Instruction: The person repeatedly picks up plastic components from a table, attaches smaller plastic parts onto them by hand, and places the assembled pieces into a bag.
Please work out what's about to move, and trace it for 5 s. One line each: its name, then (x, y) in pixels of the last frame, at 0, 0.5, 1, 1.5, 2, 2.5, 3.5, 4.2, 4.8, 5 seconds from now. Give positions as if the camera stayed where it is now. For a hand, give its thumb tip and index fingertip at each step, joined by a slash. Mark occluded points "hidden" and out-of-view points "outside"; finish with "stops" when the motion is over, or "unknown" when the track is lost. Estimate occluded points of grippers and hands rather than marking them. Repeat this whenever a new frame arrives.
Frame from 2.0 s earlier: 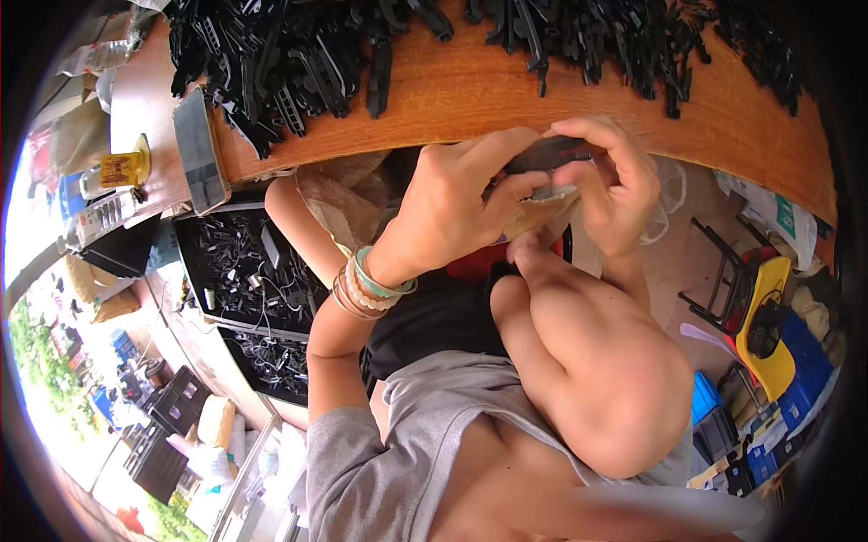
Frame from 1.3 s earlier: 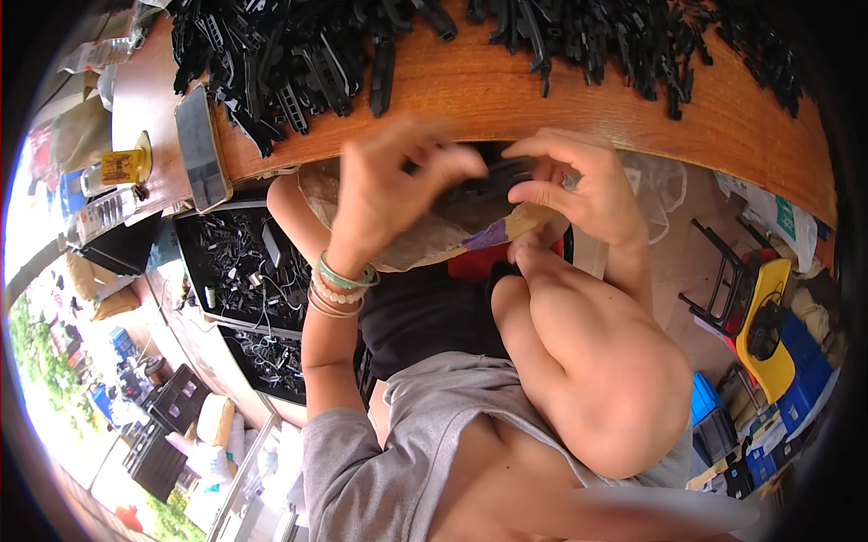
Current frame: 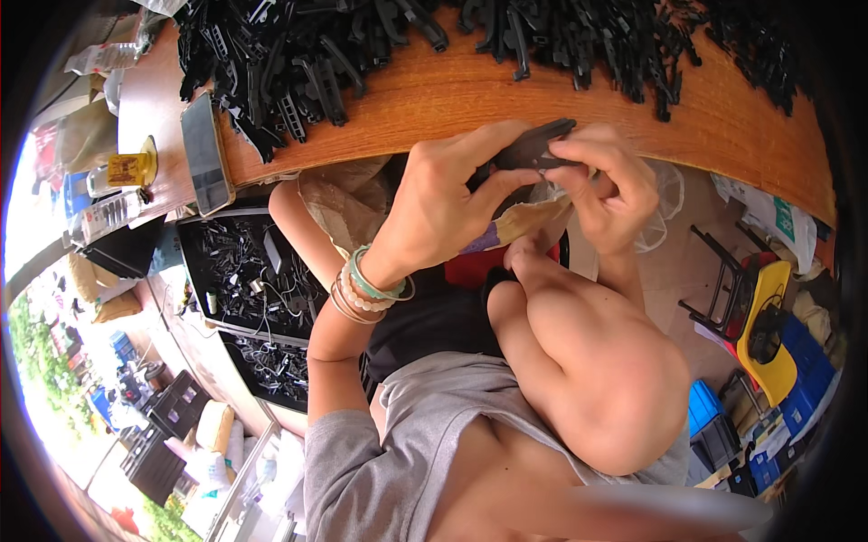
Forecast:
black plastic housing: (532, 146) (539, 165) hidden hidden hidden hidden hidden hidden hidden hidden
black plastic housing: (426, 26) (426, 26) (432, 36) (448, 58) (476, 104) (497, 126) (531, 160) hidden hidden hidden
small black plastic lever: hidden hidden hidden (599, 95) (627, 72) (544, 111) hidden hidden hidden hidden
small black plastic lever: hidden hidden hidden hidden hidden hidden hidden hidden (591, 82) (587, 55)
left hand: (518, 176)/(517, 127) (526, 181)/(535, 146) (418, 39)/(432, 13) (443, 69)/(441, 45) (469, 98)/(466, 108) (486, 99)/(501, 115) (524, 185)/(528, 137) (487, 52)/(513, 33) (455, 88)/(453, 78) (457, 96)/(457, 82)
right hand: (546, 168)/(558, 140) (540, 172)/(555, 142) (548, 97)/(550, 82) (577, 94)/(590, 76) (630, 80)/(634, 63) (558, 122)/(552, 99) (529, 168)/(550, 128) (572, 81)/(578, 66) (574, 79)/(587, 70) (593, 68)/(604, 63)

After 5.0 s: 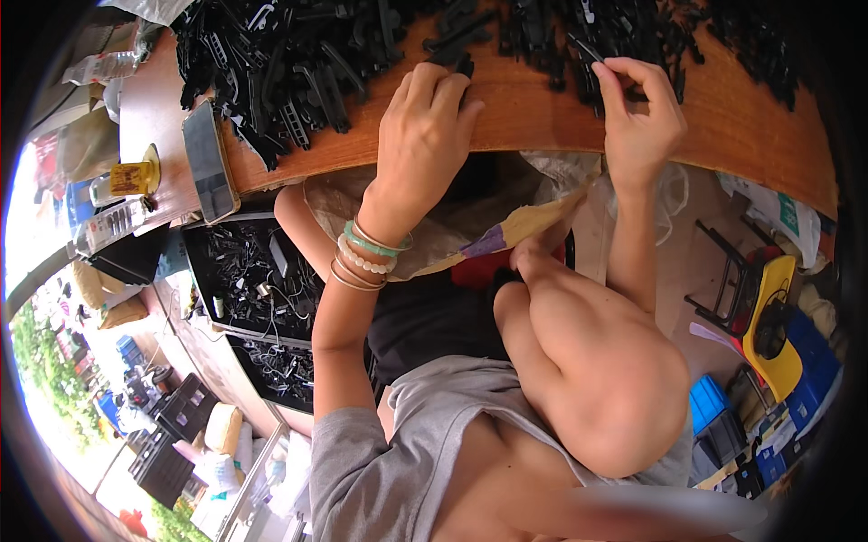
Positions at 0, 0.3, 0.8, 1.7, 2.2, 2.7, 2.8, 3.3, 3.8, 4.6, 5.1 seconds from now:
black plastic housing: (461, 68) (516, 107) (527, 136) hidden hidden hidden hidden hidden hidden hidden hidden
small black plastic lever: (591, 56) (524, 138) (556, 154) hidden hidden hidden hidden hidden hidden hidden hidden
black plastic housing: hidden hidden hidden hidden (468, 68) (500, 78) (490, 94) (529, 120) (533, 148) hidden hidden
small black plastic lever: hidden hidden hidden hidden (600, 78) (599, 95) (585, 107) (565, 128) hidden hidden hidden
black plastic housing: hidden hidden hidden hidden hidden (461, 28) (461, 28) (461, 28) (461, 28) (469, 21) (513, 100)
small black plastic lever: hidden hidden hidden hidden hidden (547, 84) (547, 84) (547, 84) (547, 84) (547, 84) (526, 126)
left hand: (462, 99)/(462, 85) (495, 101)/(497, 98) (520, 161)/(519, 114) (469, 61)/(454, 44) (447, 80)/(438, 70) (471, 74)/(476, 74) (465, 71)/(482, 79) (536, 150)/(528, 106) (526, 171)/(523, 130) (463, 32)/(457, 22) (495, 98)/(507, 87)
right hand: (598, 68)/(609, 63) (562, 126)/(562, 118) (550, 142)/(560, 103) (575, 104)/(589, 98) (588, 86)/(601, 70) (587, 99)/(592, 77) (581, 119)/(578, 98) (559, 137)/(555, 116) (539, 160)/(544, 124) (548, 101)/(548, 88) (541, 128)/(532, 110)

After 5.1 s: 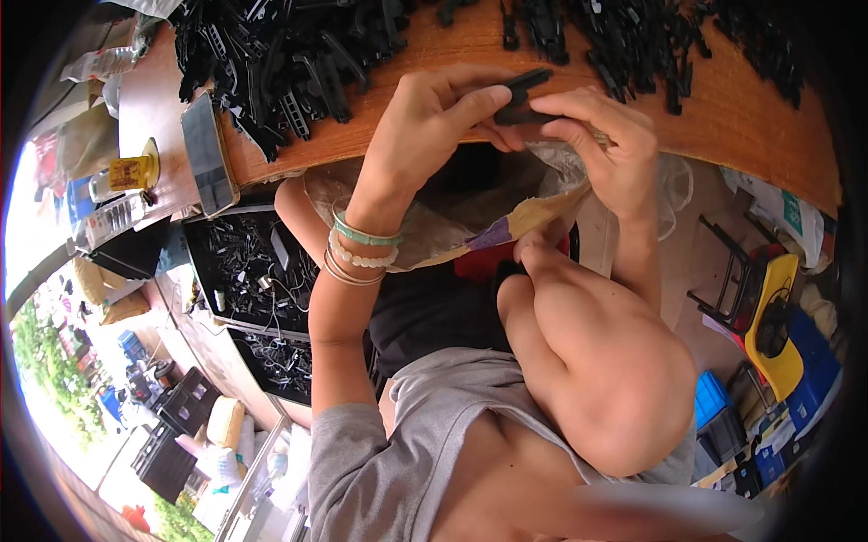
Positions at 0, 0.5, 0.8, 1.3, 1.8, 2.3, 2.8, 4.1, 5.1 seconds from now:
black plastic housing: (518, 89) (527, 120) (537, 137) (483, 175) hidden hidden hidden hidden hidden
small black plastic lever: (532, 117) (557, 135) hidden hidden hidden hidden hidden hidden hidden
black plastic housing: hidden hidden hidden hidden (469, 16) (530, 118) (532, 123) hidden hidden
small black plastic lever: hidden hidden hidden hidden (597, 78) (549, 134) hidden hidden hidden
small black plastic lever: hidden hidden hidden hidden hidden (610, 76) (610, 76) (607, 77) (553, 134)
left hand: (499, 87)/(511, 77) (531, 150)/(525, 102) (527, 160)/(534, 119) (488, 73)/(476, 56) (462, 33)/(452, 40) (508, 113)/(518, 118) (531, 154)/(522, 111) (418, 21)/(401, 27) (521, 146)/(519, 107)
right hand: (547, 119)/(537, 100) (557, 135)/(562, 101) (550, 145)/(554, 110) (530, 162)/(517, 140) (603, 92)/(612, 82) (565, 136)/(563, 127) (568, 136)/(563, 116) (618, 90)/(622, 80) (553, 114)/(560, 88)

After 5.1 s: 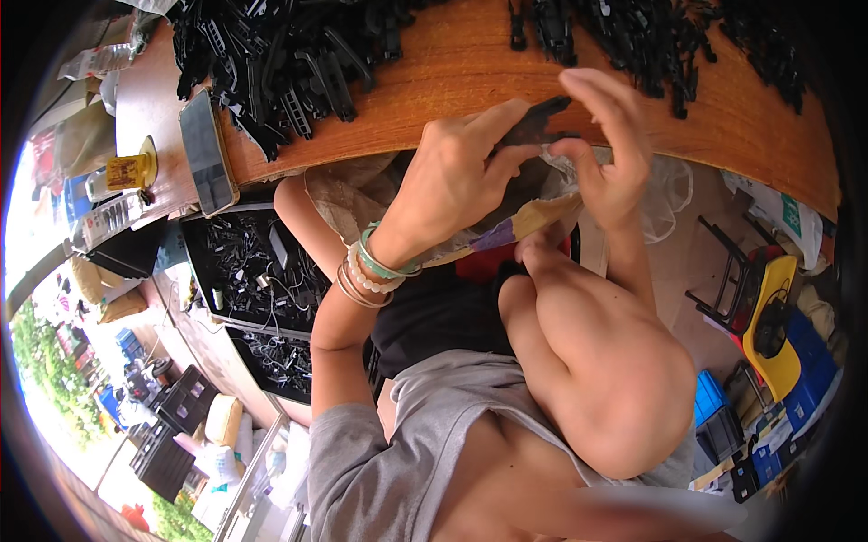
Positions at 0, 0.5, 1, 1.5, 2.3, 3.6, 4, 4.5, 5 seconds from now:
black plastic housing: hidden hidden hidden (513, 9) (471, 91) (510, 170) hidden hidden hidden
small black plastic lever: hidden hidden hidden (580, 49) (555, 74) hidden hidden hidden hidden
black plastic housing: hidden hidden hidden hidden hidden hidden hidden (477, 2) (464, 31)
small black plastic lever: hidden hidden hidden hidden hidden hidden hidden (566, 72) (525, 106)
left hand: (527, 148)/(525, 109) (528, 157)/(532, 113) (524, 22)/(526, 6) (502, 15)/outside (452, 87)/(463, 80) (499, 171)/(489, 145) outside (468, 12)/(457, 3) (491, 39)/(478, 27)
right hand: (560, 116)/(568, 91) (553, 136)/(557, 109) (575, 62)/(565, 38) (573, 51)/(575, 31) (570, 81)/(567, 53) (529, 170)/(521, 140) (516, 57)/(523, 35) (561, 77)/(565, 61) (553, 109)/(552, 91)

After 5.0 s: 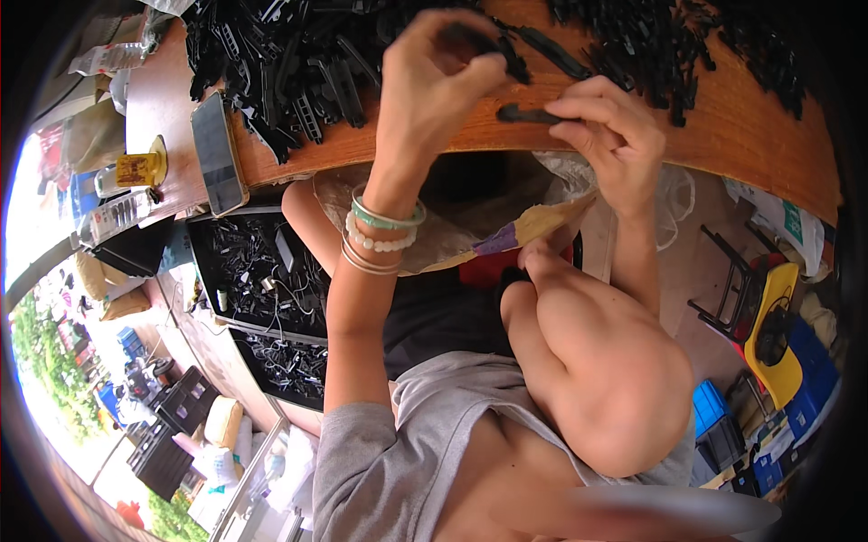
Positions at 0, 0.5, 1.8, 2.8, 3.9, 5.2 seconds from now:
black plastic housing: (472, 43) (523, 123) hidden hidden hidden hidden
small black plastic lever: (529, 115) (546, 132) hidden hidden hidden hidden
black plastic housing: hidden hidden hidden (497, 134) (525, 151) hidden
small black plastic lever: hidden (479, 72) (479, 72) (518, 146) hidden hidden
black plastic housing: (553, 53) (553, 53) (553, 53) (553, 53) (553, 53) (496, 21)
left hand: (497, 51)/(485, 40) (539, 155)/(525, 103) (435, 82)/(429, 73) (481, 119)/(486, 117) (517, 170)/(516, 130) (542, 19)/(531, 4)
right hand: (555, 118)/(554, 101) (557, 132)/(556, 112) (519, 131)/(501, 114) (526, 148)/(523, 130) (555, 146)/(535, 123) (602, 77)/(612, 75)

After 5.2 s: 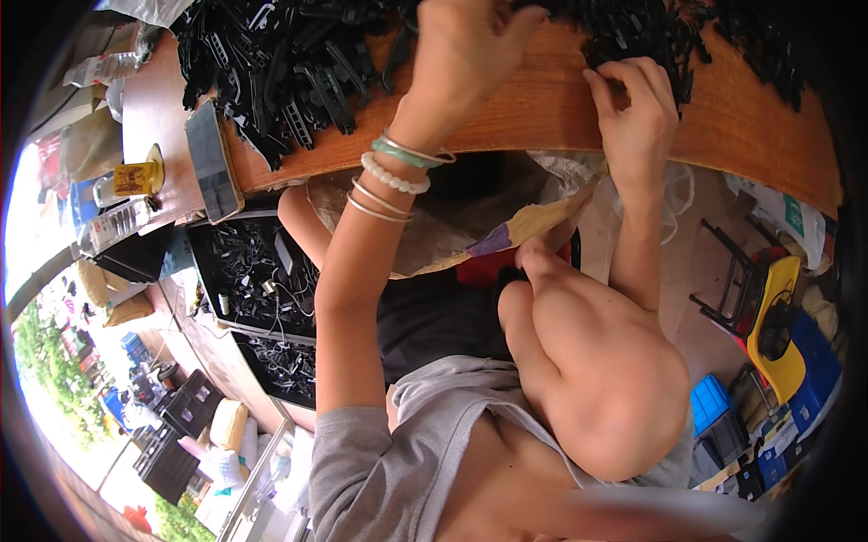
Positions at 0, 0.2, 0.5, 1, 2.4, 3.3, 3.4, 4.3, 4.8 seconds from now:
black plastic housing: (477, 21) (466, 16) (501, 84) (518, 113) hidden hidden hidden hidden hidden
small black plastic lever: (605, 70) (610, 70) (557, 101) (553, 119) hidden hidden hidden hidden hidden
black plastic housing: (396, 58) (396, 58) (396, 58) (396, 58) hidden (491, 118) (491, 120) (505, 150) hidden
small black plastic lever: (496, 52) (496, 52) (496, 52) (496, 52) (497, 51) (517, 129) (516, 131) hidden hidden
left hand: (528, 15)/(515, 1) (479, 24)/(456, 6) (492, 76)/(488, 70) (530, 142)/(523, 96) (415, 53)/(399, 48) (501, 137)/(499, 106) (505, 147)/(494, 105) (503, 176)/(499, 129) (404, 3)/outside
right hand: (593, 73)/(603, 71) (593, 76)/(608, 69) (560, 108)/(558, 73) (557, 127)/(551, 101) (482, 58)/(489, 28) (529, 125)/(522, 111) (530, 129)/(524, 113) (531, 146)/(521, 120) (451, 83)/(459, 58)

